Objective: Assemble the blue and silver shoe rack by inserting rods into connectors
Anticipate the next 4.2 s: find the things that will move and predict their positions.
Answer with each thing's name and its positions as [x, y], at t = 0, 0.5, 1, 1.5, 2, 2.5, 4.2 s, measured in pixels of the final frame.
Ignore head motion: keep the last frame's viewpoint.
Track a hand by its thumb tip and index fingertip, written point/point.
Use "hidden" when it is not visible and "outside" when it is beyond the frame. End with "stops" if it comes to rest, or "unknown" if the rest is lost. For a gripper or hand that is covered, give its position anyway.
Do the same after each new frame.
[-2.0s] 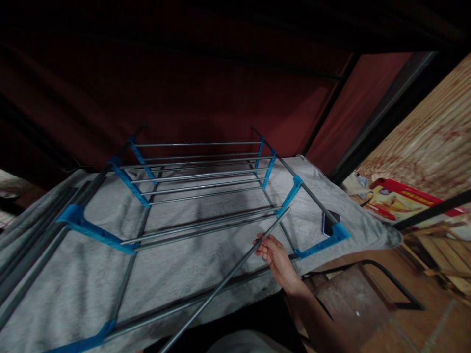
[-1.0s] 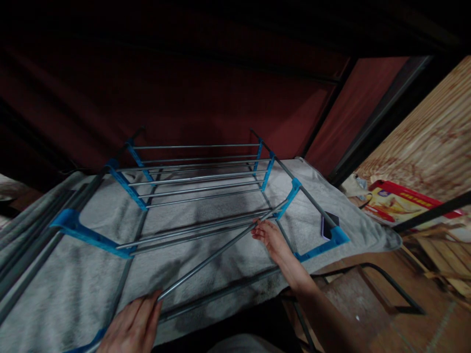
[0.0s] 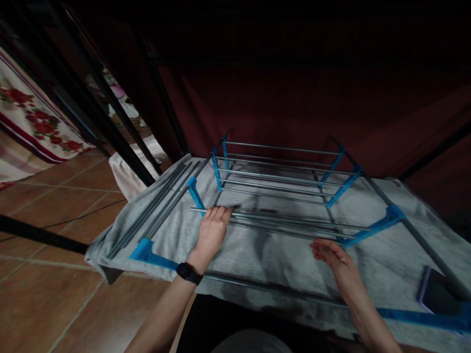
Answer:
left hand: [226, 218]/[233, 210] [225, 219]/[234, 213] [225, 217]/[235, 213] [230, 213]/[236, 210] [230, 212]/[237, 207] [199, 213]/[200, 197] [201, 205]/[203, 201]
right hand: [320, 246]/[315, 244] [316, 251]/[312, 250] [316, 254]/[312, 253] [316, 251]/[312, 248] [282, 224]/[274, 213] [279, 219]/[267, 212] [273, 220]/[270, 215]

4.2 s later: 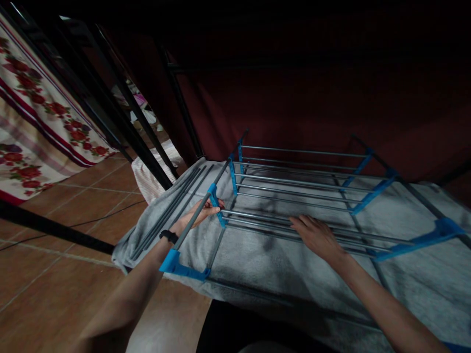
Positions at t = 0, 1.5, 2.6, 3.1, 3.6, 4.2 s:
silver metal rod: [296, 224] [294, 223] [292, 228] [292, 230] [293, 217] [292, 211]
right hand: [294, 228]/[290, 222] [293, 228]/[287, 221] [289, 232]/[286, 229] [289, 230]/[286, 227] [297, 223]/[291, 216] [294, 217]/[287, 211]

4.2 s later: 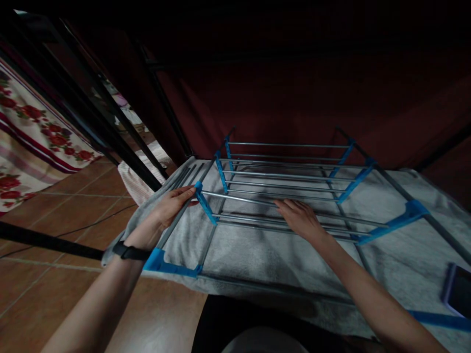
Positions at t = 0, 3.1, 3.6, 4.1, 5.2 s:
silver metal rod: [278, 205] [281, 203] [276, 216] [276, 246] [287, 237]
right hand: [280, 211]/[274, 205] [279, 207]/[273, 200] [279, 223]/[273, 217] [275, 249]/[269, 244] [288, 242]/[281, 234]

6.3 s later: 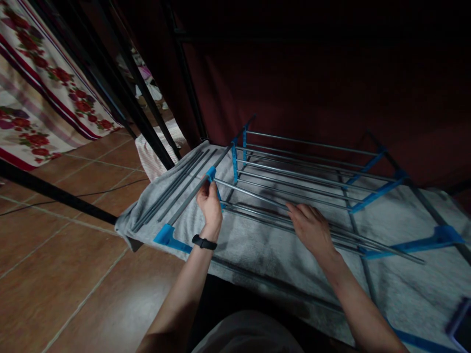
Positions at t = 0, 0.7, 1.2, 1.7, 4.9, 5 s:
silver metal rod: [294, 210] [297, 209] [295, 208] [295, 211] hidden [295, 197]
left hand: [214, 182]/[210, 173] [214, 182]/[211, 176] [215, 183]/[211, 177] [216, 192]/[210, 182] unknown

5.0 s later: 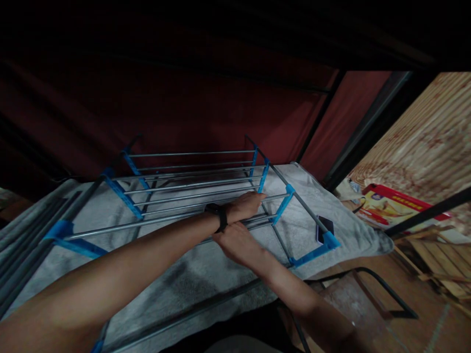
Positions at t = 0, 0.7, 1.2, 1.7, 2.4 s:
silver metal rod: [203, 211] [200, 212] [195, 213] [194, 213] [190, 215]
right hand: [214, 242]/[208, 234] [290, 197]/[287, 193] [286, 198]/[279, 193] [286, 199]/[280, 193] [280, 201]/[277, 198]

